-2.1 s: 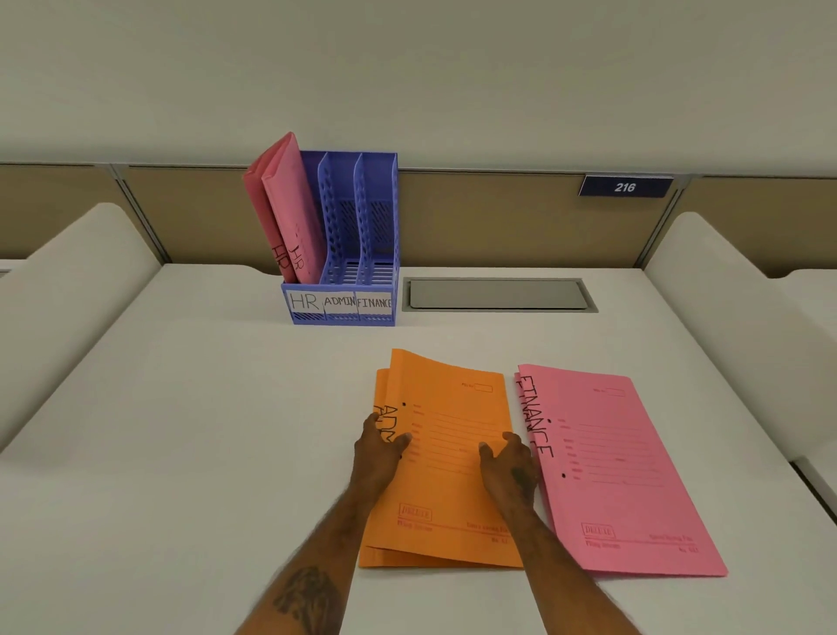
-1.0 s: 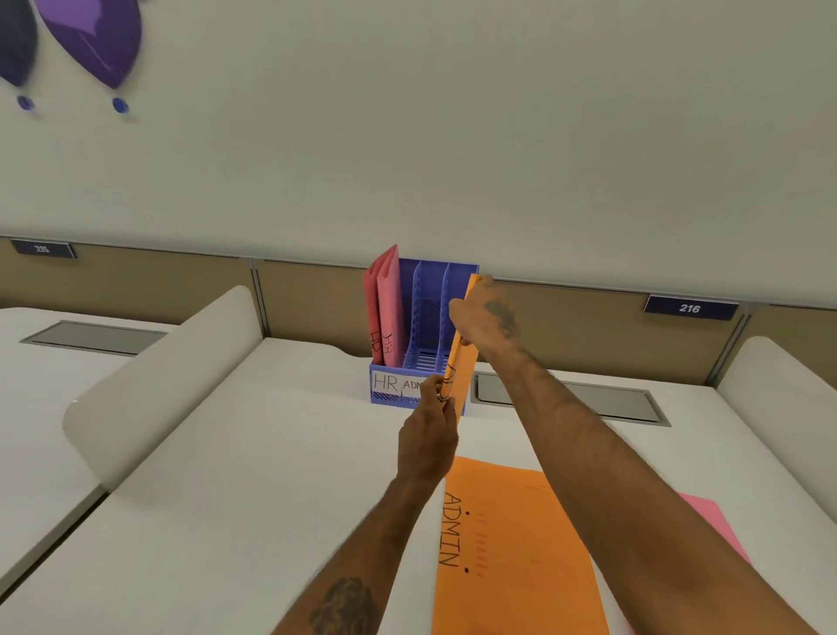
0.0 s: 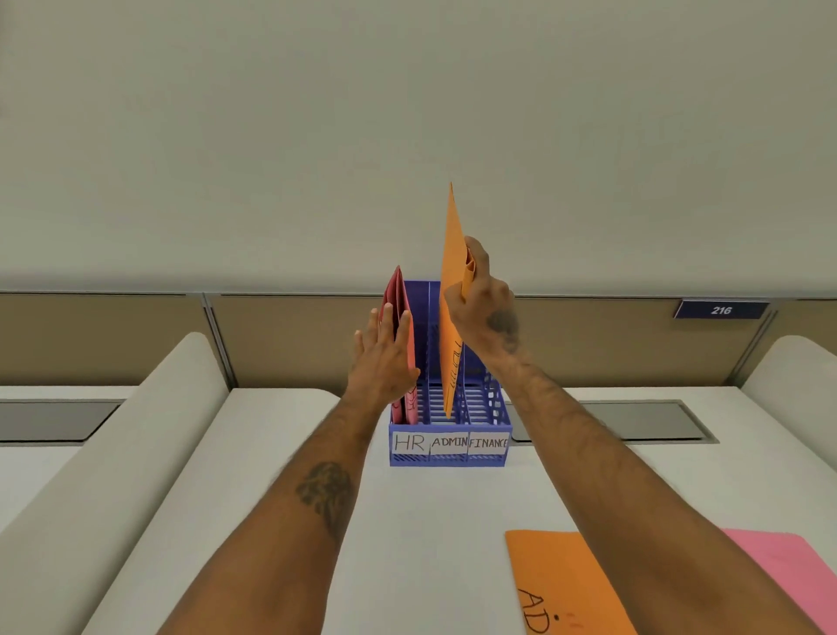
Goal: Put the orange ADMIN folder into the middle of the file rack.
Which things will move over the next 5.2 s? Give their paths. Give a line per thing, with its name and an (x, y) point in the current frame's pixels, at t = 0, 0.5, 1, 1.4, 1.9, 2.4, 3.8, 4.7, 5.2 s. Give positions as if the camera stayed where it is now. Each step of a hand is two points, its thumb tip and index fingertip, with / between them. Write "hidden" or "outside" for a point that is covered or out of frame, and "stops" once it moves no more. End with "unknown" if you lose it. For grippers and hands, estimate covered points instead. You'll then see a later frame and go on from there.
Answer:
orange ADMIN folder: (451, 308) (434, 328) (434, 340) (434, 344) stops
orange ADMIN folder: (562, 587) (562, 587) (562, 587) (562, 587) (562, 587) (562, 587) (562, 587) (571, 627) (539, 485)
left hand: (417, 369)/(404, 308) (413, 367)/(401, 310) (409, 366)/(400, 311) (408, 368)/(399, 311) (427, 433)/(407, 370) (524, 529)/(495, 463) outside (617, 631)/(572, 605) (592, 517)/(555, 488)
right hand: (459, 280)/(473, 241) (432, 307)/(444, 272) (429, 327)/(441, 299) (424, 341)/(441, 329) (458, 413)/(481, 383) (583, 528)/(582, 479) outside/(686, 626) (673, 631)/(688, 621) (591, 415)/(619, 365)

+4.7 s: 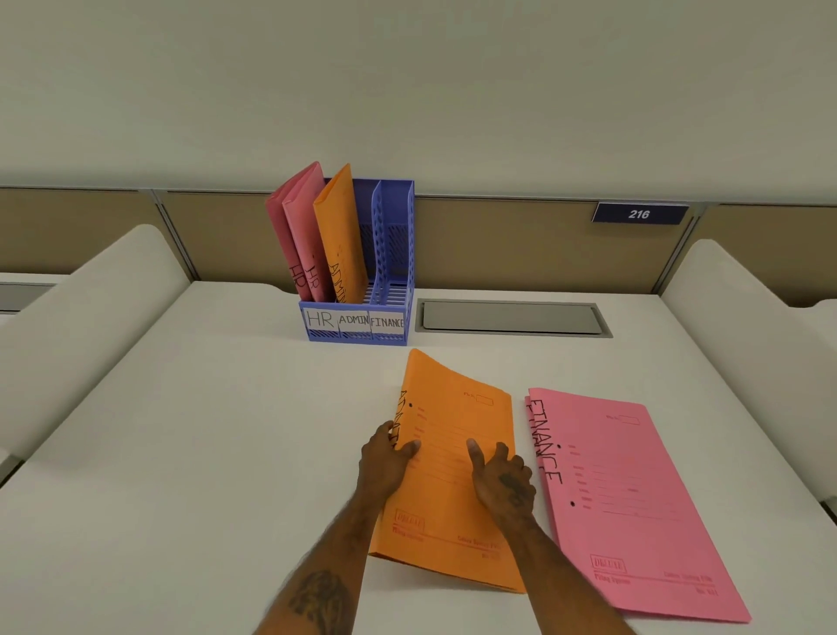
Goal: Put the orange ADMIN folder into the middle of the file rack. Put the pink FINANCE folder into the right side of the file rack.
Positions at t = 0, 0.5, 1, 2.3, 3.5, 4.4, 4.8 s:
orange ADMIN folder: (449, 469) (416, 350) (373, 263) (355, 222) (356, 237) stops
left hand: (421, 436)/(402, 424) (395, 345)/(372, 325) (338, 295)/(318, 275) (311, 255)/(311, 193) (303, 258)/(296, 196) (322, 327)/(310, 282) (432, 360)/(413, 313)
right hand: (474, 444)/(503, 446) (380, 256)/(428, 223) (323, 190)/(349, 163) (309, 184)/(327, 157) (317, 225)/(345, 199) (367, 330)/(398, 300) (476, 368)/(502, 342)

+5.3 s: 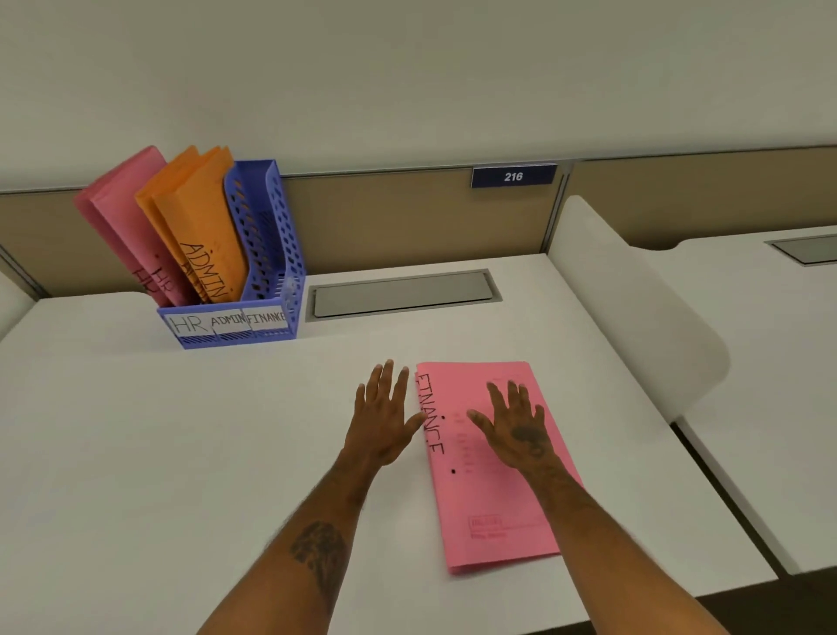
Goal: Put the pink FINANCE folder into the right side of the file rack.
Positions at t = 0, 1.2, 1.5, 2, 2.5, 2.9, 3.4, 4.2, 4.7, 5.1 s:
pink FINANCE folder: (490, 461) (490, 436) (443, 379) (302, 257) (209, 242) (192, 174) (213, 201) (235, 224) stops
left hand: (427, 410)/(401, 367) (459, 411)/(440, 389) (411, 365)/(407, 353) (276, 316)/(269, 290) (140, 237)/(135, 215) (175, 238)/(149, 169) (178, 243)/(157, 182) (174, 245)/(153, 183) (160, 265)/(134, 218) (219, 302)/(199, 256)
right hand: (472, 410)/(494, 382) (516, 427)/(529, 427) (455, 346)/(462, 349) (241, 187)/(302, 188) (154, 133)/(175, 98) (133, 113)/(156, 72) (160, 168)/(179, 136) (179, 197)/(207, 176) (200, 264)/(239, 230) (254, 302)/(301, 270)

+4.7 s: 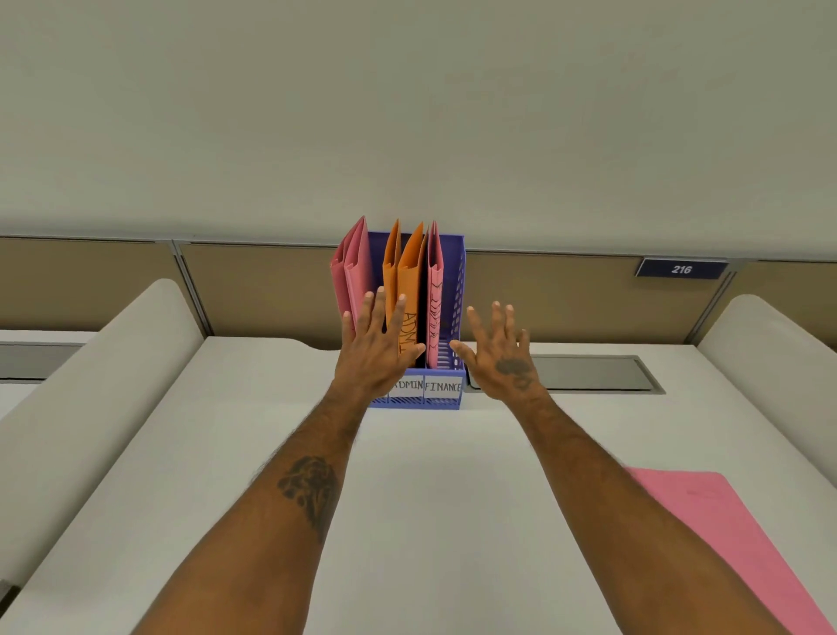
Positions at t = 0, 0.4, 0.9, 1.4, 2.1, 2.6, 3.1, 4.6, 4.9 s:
pink FINANCE folder: (726, 543) (726, 543) (726, 543) (726, 543) (726, 543) (716, 585) (653, 519) (478, 270) (463, 252)
left hand: (423, 341)/(397, 292) (480, 386)/(454, 335) (630, 470)/(584, 415) (728, 563)/(667, 496) (700, 579)/(643, 573) (704, 553)/(668, 550) (642, 493)/(632, 493) (446, 319)/(440, 250) (436, 320)/(443, 264)
right hand: (453, 343)/(474, 310) (529, 393)/(538, 357) (685, 478)/(666, 432) (797, 567)/(757, 514) (785, 584)/(789, 573) (775, 571)/(772, 566) (690, 468)/(686, 456) (497, 213)/(507, 173) (475, 228)/(483, 195)

